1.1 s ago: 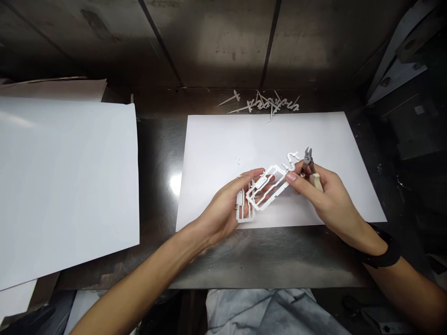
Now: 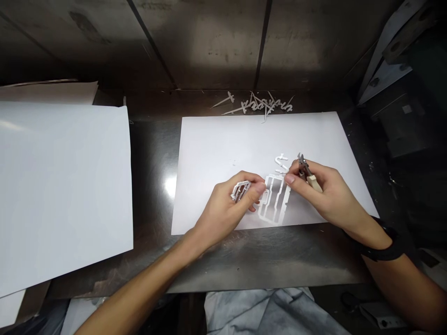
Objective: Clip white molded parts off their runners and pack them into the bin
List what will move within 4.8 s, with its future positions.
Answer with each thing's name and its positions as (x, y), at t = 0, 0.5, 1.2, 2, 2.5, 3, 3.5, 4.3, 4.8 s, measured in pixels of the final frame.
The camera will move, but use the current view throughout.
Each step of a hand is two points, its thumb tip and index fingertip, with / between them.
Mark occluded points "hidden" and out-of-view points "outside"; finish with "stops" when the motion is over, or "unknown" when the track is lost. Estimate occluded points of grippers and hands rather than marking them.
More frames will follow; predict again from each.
cream-handled side cutters: (308, 173) (301, 180) (316, 193) (307, 167) (304, 166) (304, 169) (298, 178) (299, 191) (302, 196)
white molded plastic frame: (241, 192) (246, 196) (252, 217) (239, 196) (240, 201) (232, 191) (233, 188) (236, 195) (239, 197)
white molded frame with curly runner: (275, 198) (270, 208) (274, 227) (279, 198) (261, 193) (247, 177) (250, 179) (260, 190) (260, 195)
left hand: (266, 187)/(265, 186) (278, 199)/(274, 197) (286, 214)/(289, 226) (239, 162)/(257, 173) (267, 189)/(274, 185) (254, 187)/(256, 163) (261, 178)/(263, 179) (268, 198)/(278, 199) (270, 199)/(279, 203)
right hand: (284, 176)/(291, 185) (277, 185)/(272, 193) (280, 195)/(281, 192) (289, 163)/(293, 165) (291, 164)/(293, 166) (285, 186)/(280, 181) (283, 185)/(292, 186) (295, 195)/(292, 197) (291, 203)/(294, 209)

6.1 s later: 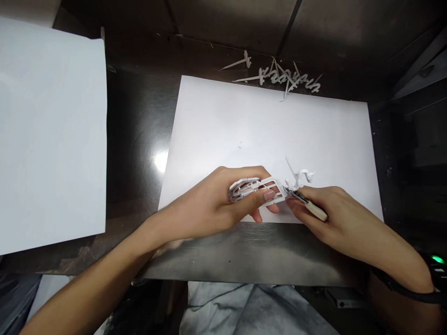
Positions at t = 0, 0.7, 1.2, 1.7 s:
cream-handled side cutters: (306, 202) (307, 163) (324, 158) (349, 150)
white molded plastic frame: (243, 187) (224, 181) (233, 183) (239, 184)
white molded frame with curly runner: (266, 192) (245, 170) (274, 183) (300, 195)
left hand: (279, 204)/(283, 209) (261, 157)/(265, 140) unknown
right hand: (290, 206)/(299, 219) (295, 167)/(288, 170) unknown

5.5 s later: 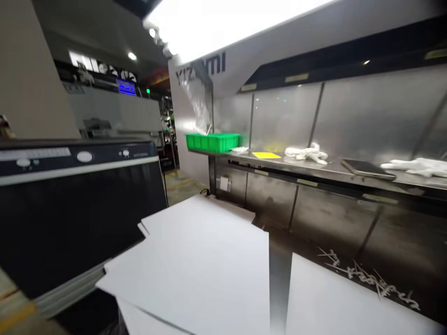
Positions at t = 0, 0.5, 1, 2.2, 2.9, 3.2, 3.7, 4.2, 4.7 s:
yellow label sheet: (266, 155) (260, 155) (327, 258) outside outside outside outside outside outside

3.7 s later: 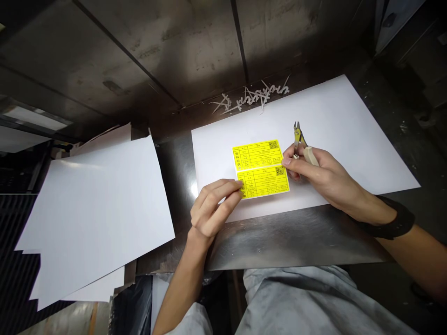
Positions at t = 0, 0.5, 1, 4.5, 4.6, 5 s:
cream-handled side cutters: (302, 145) (303, 146) (304, 147) hidden hidden (340, 127)
pair of white molded frames on a runner: hidden hidden hidden hidden outside (260, 167)
right hand: (282, 159)/(286, 166) (281, 164)/(286, 166) (282, 159)/(285, 164) (285, 148)/(288, 165) unknown

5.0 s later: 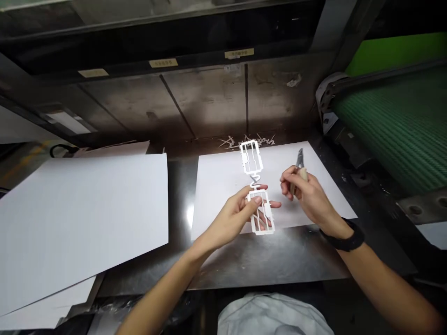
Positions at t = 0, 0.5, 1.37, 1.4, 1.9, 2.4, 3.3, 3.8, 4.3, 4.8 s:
cream-handled side cutters: (301, 166) (289, 185) (293, 181) (293, 181) (289, 176) (287, 177) (288, 174) (283, 191) (280, 202) (283, 204)
pair of white molded frames on a runner: (256, 182) (254, 187) (253, 185) (253, 185) (242, 174) (241, 177) (247, 178) (249, 177) (257, 182) (260, 185)
left hand: (265, 197)/(269, 190) (258, 196)/(263, 193) (252, 190)/(267, 202) (252, 191)/(267, 202) (234, 176)/(259, 186) (236, 179)/(259, 188) (234, 178)/(258, 187) (252, 189)/(252, 193) (255, 194)/(256, 204) (258, 202)/(256, 208)
right hand: (283, 174)/(285, 182) (267, 191)/(264, 181) (272, 184)/(274, 186) (272, 184)/(274, 186) (281, 178)/(283, 176) (274, 178)/(279, 189) (275, 181)/(274, 180) (269, 196)/(275, 196) (275, 208)/(275, 209) (276, 211)/(278, 215)

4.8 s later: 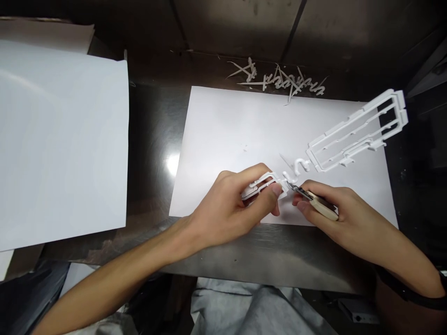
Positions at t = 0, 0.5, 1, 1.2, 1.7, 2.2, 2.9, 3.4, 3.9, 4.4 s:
cream-handled side cutters: (313, 199) (314, 203) (315, 205) (315, 205) (314, 207) (311, 209) (310, 206) (320, 208) stops
pair of white molded frames on a runner: (298, 168) (298, 175) (298, 178) (296, 177) (296, 181) (294, 182) (299, 182) (312, 192) (316, 201) (314, 203)
left hand: (286, 199)/(279, 208) (289, 198)/(280, 208) (280, 176)/(280, 215) (275, 173)/(280, 216) (271, 179)/(279, 218) (286, 194)/(280, 218) (282, 193)/(277, 217) (289, 210)/(290, 211) (290, 216)/(294, 210) (290, 217)/(291, 214)
right hand: (297, 207)/(298, 212) (292, 216)/(303, 221) (292, 220)/(310, 227) (293, 221)/(308, 226) (292, 221)/(301, 228) (289, 221)/(292, 230) (288, 212)/(294, 219) (300, 204)/(309, 211) (303, 201)/(313, 210) (300, 204)/(318, 214)

